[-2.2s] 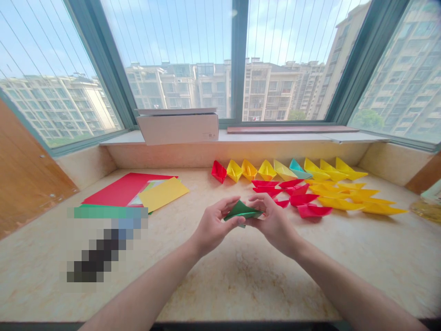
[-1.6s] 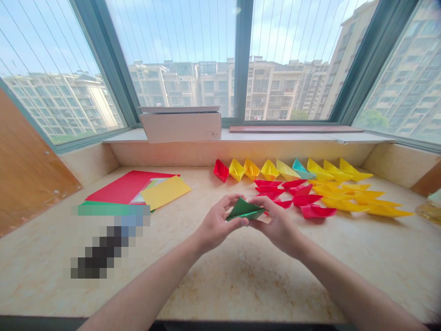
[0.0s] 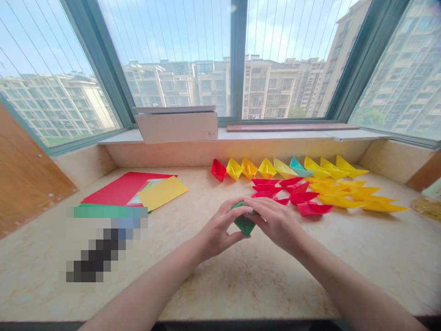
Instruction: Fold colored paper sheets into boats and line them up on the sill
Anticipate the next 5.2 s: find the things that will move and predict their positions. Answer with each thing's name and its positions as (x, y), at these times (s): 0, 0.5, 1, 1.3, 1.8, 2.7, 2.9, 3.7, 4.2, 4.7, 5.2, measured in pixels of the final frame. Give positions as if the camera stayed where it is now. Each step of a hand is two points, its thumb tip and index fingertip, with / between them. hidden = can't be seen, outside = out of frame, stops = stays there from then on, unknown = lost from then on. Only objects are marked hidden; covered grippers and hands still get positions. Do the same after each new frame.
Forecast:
green folded paper: (243, 221) (245, 224) (245, 222) (241, 223) (242, 213) (243, 213) (241, 215) (231, 204) (237, 201) (249, 195) (253, 192)
left hand: (249, 237)/(254, 211) (251, 240)/(254, 212) (246, 233)/(252, 216) (246, 232)/(250, 219) (244, 229)/(247, 206) (251, 236)/(247, 198) (243, 221)/(244, 198) (237, 218)/(235, 189) (241, 209)/(245, 208) (242, 213)/(240, 195) (231, 199)/(243, 206)
right hand: (251, 215)/(240, 203) (254, 219)/(241, 215) (252, 229)/(238, 213) (250, 225)/(237, 218) (250, 218)/(244, 195) (255, 214)/(244, 198) (251, 215)/(245, 195) (252, 215)/(238, 198) (254, 210)/(244, 196) (259, 195)/(254, 186) (264, 194)/(260, 181)

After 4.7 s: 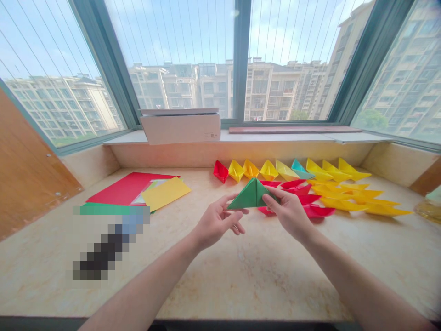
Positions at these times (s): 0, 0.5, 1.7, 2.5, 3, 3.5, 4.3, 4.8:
green folded paper: (252, 196) (255, 194) (248, 198) (247, 201) (246, 205) (239, 202) (242, 202) (246, 204)
left hand: (244, 213)/(243, 197) (234, 200)/(246, 207) (238, 215)/(237, 192) (242, 220)/(236, 192) (246, 216)/(249, 215) (245, 211)/(249, 213) (253, 224)/(254, 216) (253, 226)/(254, 218)
right hand: (262, 197)/(256, 187) (266, 196)/(263, 182) (260, 199)/(260, 185) (257, 207)/(257, 191) (259, 209)/(250, 195) (253, 224)/(242, 202) (251, 221)/(241, 204) (248, 216)/(246, 198)

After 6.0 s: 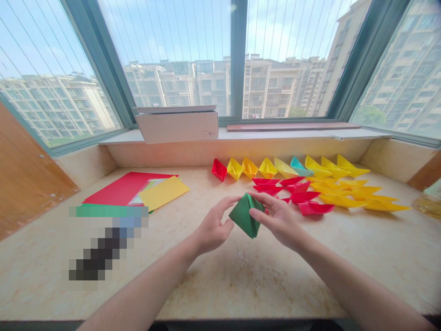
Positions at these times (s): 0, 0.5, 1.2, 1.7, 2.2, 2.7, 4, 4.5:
green folded paper: (246, 215) (245, 226) (247, 230) (247, 228) (245, 228) (246, 229) (247, 235) (244, 227)
left hand: (236, 221)/(245, 199) (245, 212)/(240, 211) (247, 217)/(247, 213) (239, 219)/(249, 215) (242, 217)/(247, 215) (244, 216)/(249, 214) (251, 219)/(248, 221) (245, 217)/(248, 215)
right hand: (250, 212)/(246, 195) (247, 222)/(239, 202) (250, 221)/(241, 201) (247, 226)/(236, 210) (246, 226)/(236, 209) (246, 224)/(237, 207) (250, 223)/(238, 205) (250, 224)/(240, 202)

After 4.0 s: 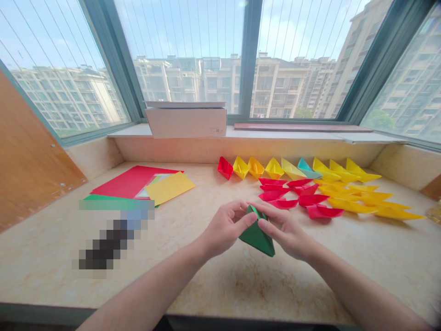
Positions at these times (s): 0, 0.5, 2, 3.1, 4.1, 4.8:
green folded paper: (256, 234) (253, 226) (256, 234) (252, 220) (256, 202) (255, 204)
left hand: (261, 218)/(257, 220) (254, 216)/(257, 214) (250, 214)/(246, 230) (244, 203)/(242, 217) (244, 198)/(242, 201) (256, 210)/(257, 223)
right hand: (259, 222)/(247, 203) (259, 223)/(249, 200) (254, 217)/(243, 214) (251, 217)/(249, 202) (264, 200)/(257, 192) (261, 203)/(254, 200)

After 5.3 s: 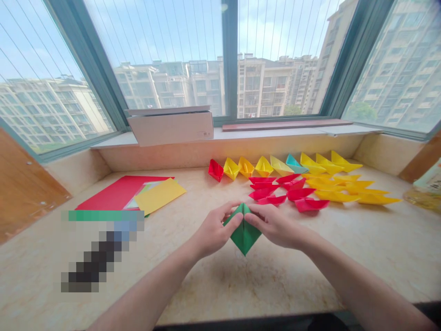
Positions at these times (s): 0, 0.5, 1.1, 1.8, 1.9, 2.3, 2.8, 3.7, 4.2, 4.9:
green folded paper: (244, 230) (245, 227) (246, 224) (244, 208) (243, 208) (243, 207) (237, 214) (239, 209) (242, 202) (234, 205)
left hand: (244, 215)/(246, 206) (243, 214)/(243, 204) (243, 214)/(237, 202) (221, 201)/(212, 198) (220, 200)/(212, 197) (218, 204)/(210, 199) (235, 215)/(230, 186) (240, 211)/(240, 200) (246, 226)/(234, 185) (237, 213)/(239, 219)
right hand: (244, 217)/(245, 226) (245, 209)/(243, 218) (250, 206)/(243, 208) (272, 195)/(260, 190) (267, 208)/(257, 190) (251, 223)/(258, 192) (243, 234)/(242, 191) (245, 208)/(238, 211) (251, 198)/(241, 188) (248, 216)/(238, 194)

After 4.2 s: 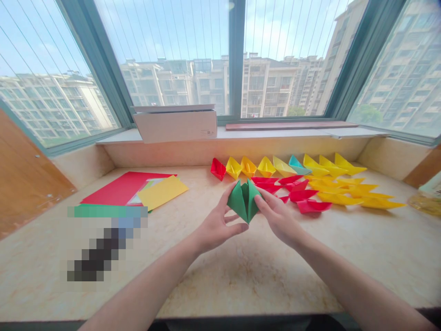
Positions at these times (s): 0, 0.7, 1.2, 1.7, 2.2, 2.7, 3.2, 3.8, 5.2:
green folded paper: (245, 200) (236, 204) (237, 204) (236, 204) (243, 194) (244, 198) (245, 197) stops
left hand: (248, 225)/(237, 184) (240, 212)/(241, 217) (236, 214)/(245, 211) (232, 220)/(247, 206) (234, 209)/(246, 199) (232, 203)/(247, 199) (236, 207)/(249, 198) (237, 203)/(246, 202) (237, 204)/(247, 200)
right hand: (254, 197)/(244, 187) (250, 215)/(241, 193) (255, 216)/(246, 194) (250, 214)/(244, 190) (259, 206)/(253, 200) (253, 216)/(247, 213) (257, 206)/(247, 204) (256, 205)/(246, 203) (254, 203)/(249, 201)

